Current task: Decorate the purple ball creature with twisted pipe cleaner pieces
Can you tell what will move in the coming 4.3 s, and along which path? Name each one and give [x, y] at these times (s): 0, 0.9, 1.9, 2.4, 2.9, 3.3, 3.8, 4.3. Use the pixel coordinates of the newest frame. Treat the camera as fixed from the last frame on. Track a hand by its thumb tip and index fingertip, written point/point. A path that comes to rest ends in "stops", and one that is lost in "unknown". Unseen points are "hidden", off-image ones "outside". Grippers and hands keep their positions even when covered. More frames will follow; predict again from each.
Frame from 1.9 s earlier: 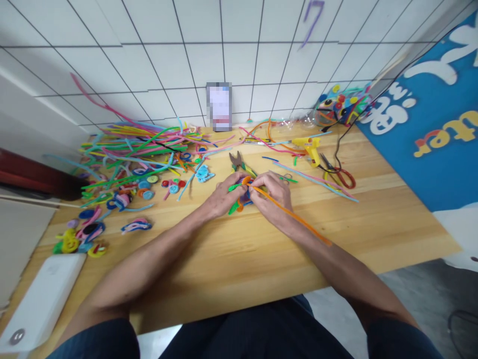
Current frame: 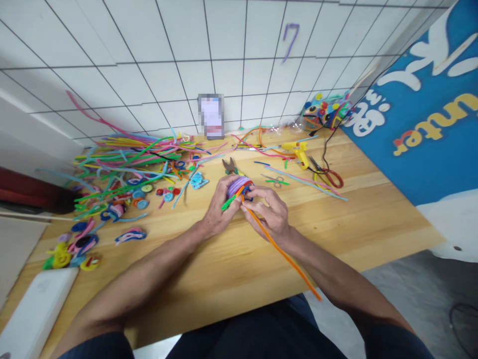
purple ball creature: [239, 189] [216, 153] [230, 141] [231, 142] [237, 147] [235, 146] [243, 149] [247, 153]
long orange pipe cleaner: [280, 249] [262, 192] [280, 190] [298, 192] [305, 201] [311, 201] stops
scissors with red and yellow handles: [324, 174] [322, 170] [354, 170] [301, 193] [277, 199] [270, 210] [281, 207] [278, 208]
left hand: [241, 198]/[240, 178] [217, 161]/[208, 133] [234, 154]/[223, 121] [240, 160]/[224, 122] [246, 164]/[229, 128] [245, 168]/[228, 129] [253, 170]/[237, 132] [254, 172]/[241, 135]
right hand: [245, 208]/[239, 208] [317, 173]/[317, 171] [352, 174]/[356, 166] [301, 197]/[299, 177] [275, 201]/[269, 183] [263, 208]/[258, 189] [269, 207]/[264, 191] [264, 208]/[263, 199]

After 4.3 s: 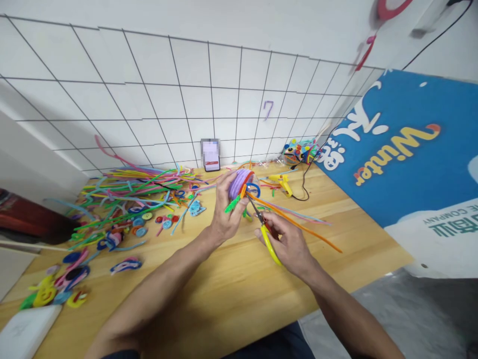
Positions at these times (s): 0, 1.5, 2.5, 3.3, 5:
purple ball creature: [241, 185] [247, 190] [241, 186] [247, 191] [238, 224]
long orange pipe cleaner: [295, 222] [291, 223] [354, 266] [313, 230] [288, 207]
scissors with red and yellow handles: [264, 224] [264, 228] [291, 216] [285, 223] [285, 223]
left hand: [246, 200]/[237, 173] [250, 202]/[244, 178] [241, 187]/[236, 174] [247, 191]/[244, 181] [247, 217]/[238, 221]
right hand: [255, 229]/[254, 222] [252, 232]/[256, 231] [284, 222]/[282, 216] [327, 239]/[326, 240] [244, 231]/[250, 209]

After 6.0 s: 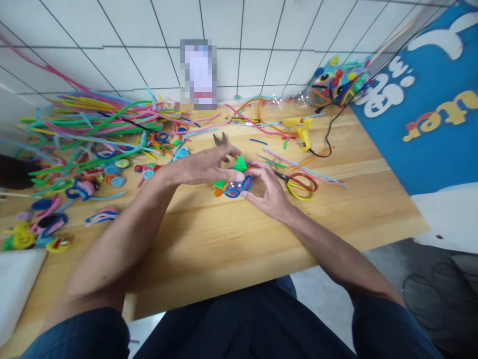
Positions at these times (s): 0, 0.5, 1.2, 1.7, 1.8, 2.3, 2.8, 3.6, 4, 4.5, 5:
left hand: [243, 177]/[241, 163] [239, 190]/[240, 177] [238, 189]/[239, 181] [240, 186]/[241, 185] [241, 185]/[241, 185] [236, 183]/[239, 187] [234, 181]/[235, 184] [228, 180]/[239, 181] [228, 179]/[239, 182] [235, 189]/[242, 183] [230, 178]/[230, 178]
right hand: [241, 193]/[244, 176] [238, 194]/[241, 176] [247, 185]/[245, 179] [247, 182]/[247, 182] [248, 182]/[247, 182] [245, 183]/[244, 185] [248, 185]/[243, 179] [245, 189]/[242, 177] stops

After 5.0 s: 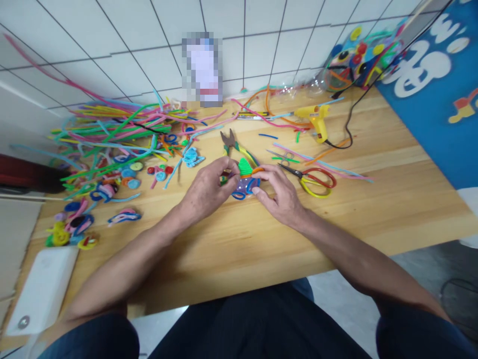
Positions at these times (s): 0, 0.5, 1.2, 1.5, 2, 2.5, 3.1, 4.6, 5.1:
left hand: [238, 176]/[238, 177] [244, 182]/[239, 177] [242, 186]/[242, 179] [247, 184]/[246, 180] [246, 188]/[251, 178] [238, 173]/[240, 176] [243, 180]/[247, 169] [243, 176]/[244, 166] [246, 176]/[243, 165]
right hand: [254, 189]/[250, 177] [248, 196]/[252, 178] [250, 194]/[252, 179] [250, 194]/[251, 179] [250, 193]/[251, 177] [243, 186]/[242, 170] [246, 191]/[247, 172] [245, 192]/[247, 170] [296, 147]/[288, 155]

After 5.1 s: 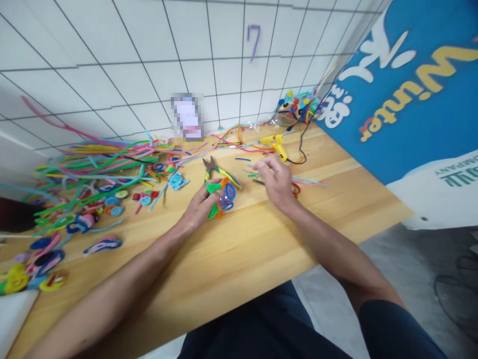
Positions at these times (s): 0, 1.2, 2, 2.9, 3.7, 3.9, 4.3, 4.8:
yellow hot glue gun: [275, 143] [275, 143] [275, 143] [275, 143] [291, 129] [288, 131] [294, 123] [279, 140]
right hand: [258, 161]/[255, 169] [278, 155]/[283, 151] [232, 191]/[225, 189] [278, 153]/[286, 147] [288, 137]/[291, 135] [290, 139]/[291, 135] [291, 134]/[293, 131] [268, 151]/[277, 147]

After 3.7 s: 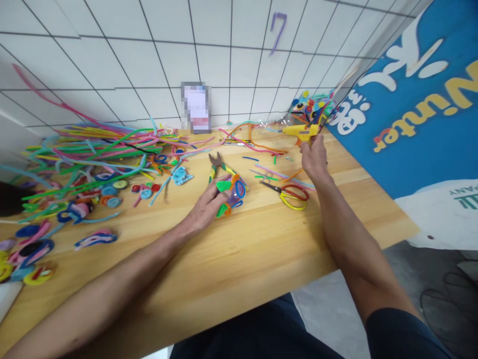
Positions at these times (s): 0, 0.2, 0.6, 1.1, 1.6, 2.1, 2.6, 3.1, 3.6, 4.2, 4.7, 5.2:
yellow hot glue gun: [303, 133] [301, 134] [309, 126] [293, 143] [274, 171] [269, 173] [269, 173] [269, 173] [269, 173] [298, 150] [309, 148] [307, 149]
right hand: [300, 141]/[302, 139] [302, 142]/[303, 138] [304, 138]/[305, 135] [279, 153]/[288, 150] [268, 180]/[271, 170] [266, 181]/[270, 172] [268, 181]/[269, 173] [271, 182]/[268, 174] [271, 182]/[268, 174] [285, 160]/[287, 159] [304, 156]/[311, 152] [266, 177]/[266, 179]

